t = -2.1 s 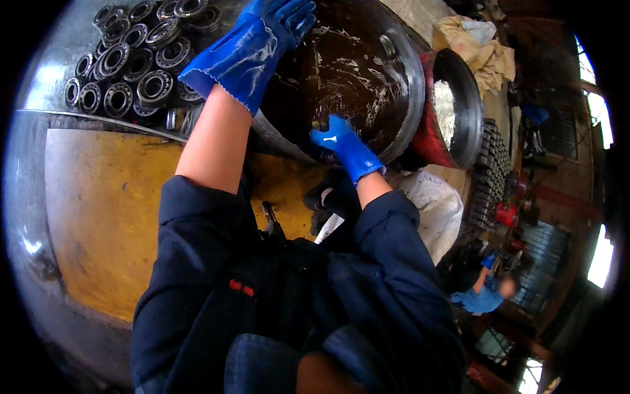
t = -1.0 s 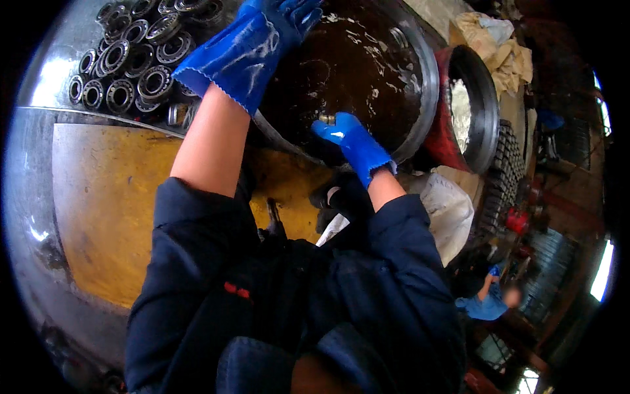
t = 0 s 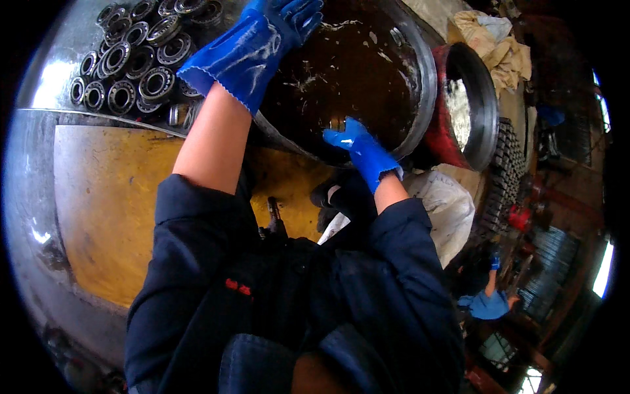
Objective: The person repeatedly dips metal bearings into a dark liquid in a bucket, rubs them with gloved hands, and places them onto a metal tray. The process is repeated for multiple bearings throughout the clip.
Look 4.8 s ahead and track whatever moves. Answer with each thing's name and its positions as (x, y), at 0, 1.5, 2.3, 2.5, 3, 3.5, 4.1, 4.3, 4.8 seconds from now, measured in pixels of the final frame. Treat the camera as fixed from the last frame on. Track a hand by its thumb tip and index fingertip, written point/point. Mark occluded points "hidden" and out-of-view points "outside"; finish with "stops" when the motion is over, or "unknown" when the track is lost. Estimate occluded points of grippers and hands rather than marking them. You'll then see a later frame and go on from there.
steel roller bearing: (338, 125) (342, 123) (352, 132) (349, 129) (344, 126) (340, 133) (350, 114) (353, 114) (344, 128)
left hand: outside (311, 3)/(326, 3) outside outside outside outside (358, 119)/(354, 115) (358, 119)/(354, 119) (357, 79)/(348, 63)
right hand: (325, 135)/(334, 123) (336, 134)/(347, 120) (349, 134)/(352, 127) (346, 141)/(351, 135) (343, 142)/(348, 134) (340, 139)/(345, 131) (355, 117)/(367, 117) (355, 117)/(366, 118) (346, 127)/(354, 128)

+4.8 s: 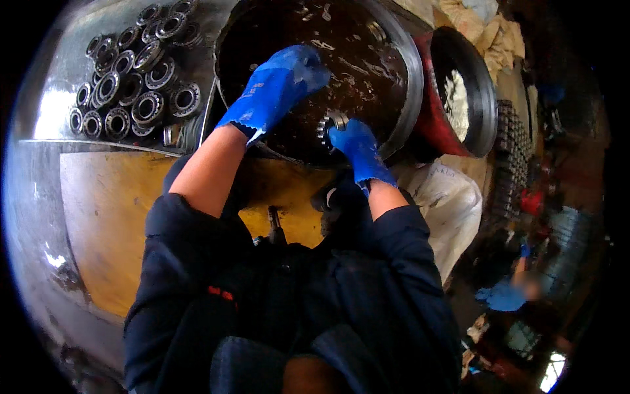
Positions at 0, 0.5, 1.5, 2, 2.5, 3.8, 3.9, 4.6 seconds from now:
steel roller bearing: (333, 130) (341, 135) (347, 127) (350, 130) (350, 127) (340, 125) stops
left hand: (326, 79)/(318, 64) (308, 46)/(302, 33) (307, 44)/(301, 35) (309, 42)/(305, 29) (318, 42)/(315, 27) (315, 23)/(316, 14) (316, 19)/(317, 10) outside
right hand: (334, 128)/(343, 129) (334, 144)/(340, 137) (337, 134)/(340, 133) (339, 135)/(343, 131) (340, 138)/(340, 136) (333, 128)/(342, 125) (333, 127)/(338, 126) (337, 137)/(338, 130)

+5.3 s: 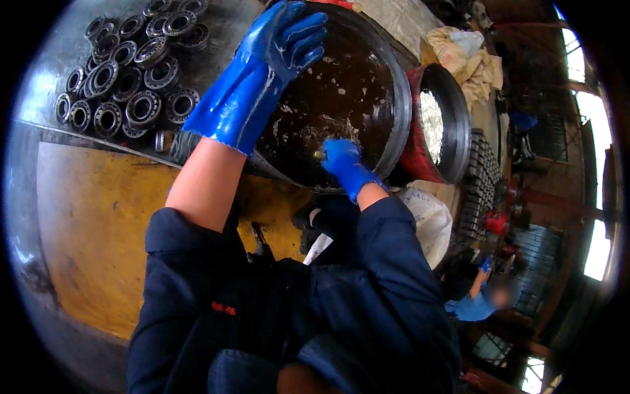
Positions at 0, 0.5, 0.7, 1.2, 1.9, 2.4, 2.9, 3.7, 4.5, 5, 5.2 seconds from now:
left hand: (300, 5)/(317, 6) (294, 8)/(312, 12) (289, 7)/(308, 12) (285, 19)/(314, 11) (295, 10)/(319, 8) (297, 10)/(318, 14) (293, 14)/(314, 10) (296, 9)/(315, 14) (299, 9)/(319, 14) (301, 10)/(318, 15) (296, 12)/(313, 17)

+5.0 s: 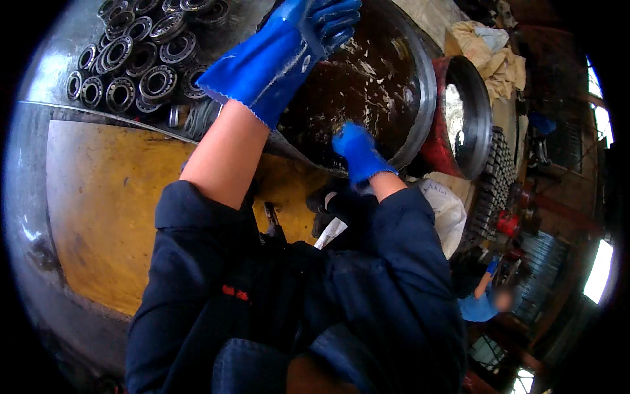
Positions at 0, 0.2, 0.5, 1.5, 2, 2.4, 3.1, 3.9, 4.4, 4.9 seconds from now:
steel roller bearing: (340, 132) (330, 129) (328, 130) (380, 116) (381, 95) (367, 100) (356, 107) (360, 109) (392, 112) (390, 112)
left hand: outside outside outside (317, 40)/(329, 45) (326, 56)/(334, 66) (353, 103)/(355, 102) (346, 73)/(367, 81) (341, 84)/(341, 70) (365, 79)/(376, 89) (385, 94)/(392, 99)
right hand: (334, 135)/(338, 133) (338, 137)/(340, 135) (335, 137)/(337, 134) (398, 126)/(389, 120) (408, 122)/(398, 113) (391, 113)/(388, 106) (408, 112)/(390, 99) (400, 107)/(386, 94) (396, 102)/(376, 91) (395, 103)/(375, 90)

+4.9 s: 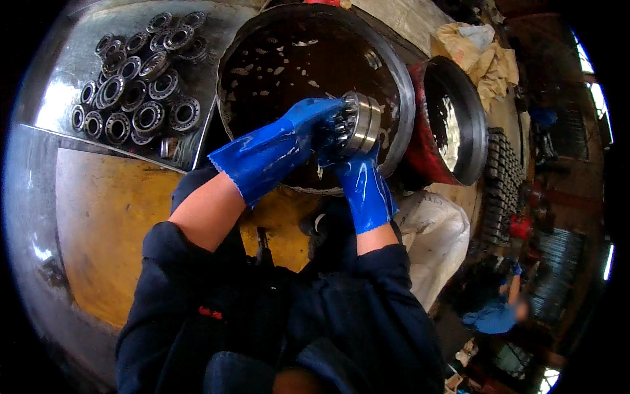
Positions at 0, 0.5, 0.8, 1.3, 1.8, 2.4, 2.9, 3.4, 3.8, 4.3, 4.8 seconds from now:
steel roller bearing: (358, 124) (339, 126) (336, 122) (316, 131) (314, 136) (187, 69) hidden hidden hidden hidden (206, 62)
left hand: (342, 105)/(352, 110) (340, 106)/(349, 109) (336, 122)/(347, 113) (330, 123)/(333, 123) (320, 140)/(321, 134) (198, 67)/(196, 41) (216, 42)/(212, 23) unknown
right hand: (367, 116)/(346, 105) (370, 117)/(351, 109) (369, 115)/(355, 111) (367, 125)/(354, 121) (345, 126)/(332, 125) (334, 122)/(326, 118) (350, 120)/(353, 116) (320, 80)/(314, 85) (292, 69)/(303, 61) (271, 54)/(285, 43) (283, 50)/(287, 48)

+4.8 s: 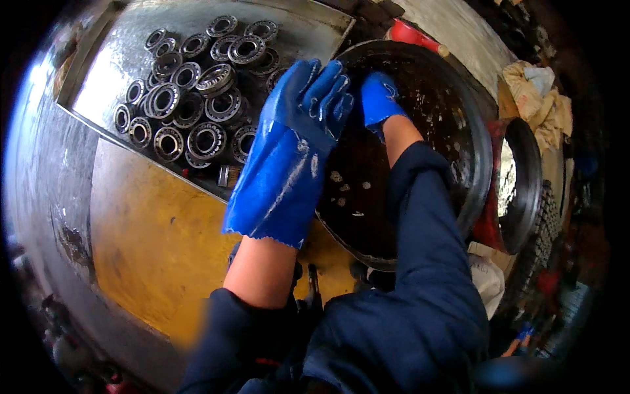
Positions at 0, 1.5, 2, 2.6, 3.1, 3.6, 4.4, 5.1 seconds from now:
steel roller bearing: hidden (390, 206) (389, 201) (388, 204) (388, 199) (388, 204) (397, 185) (406, 191)
right hand: (365, 88)/(369, 84) (382, 218)/(393, 200) (380, 214)/(390, 198) (376, 214)/(385, 201) (390, 202)/(391, 198) (392, 200)/(385, 191) (390, 199)/(395, 195) (394, 197)/(398, 194)

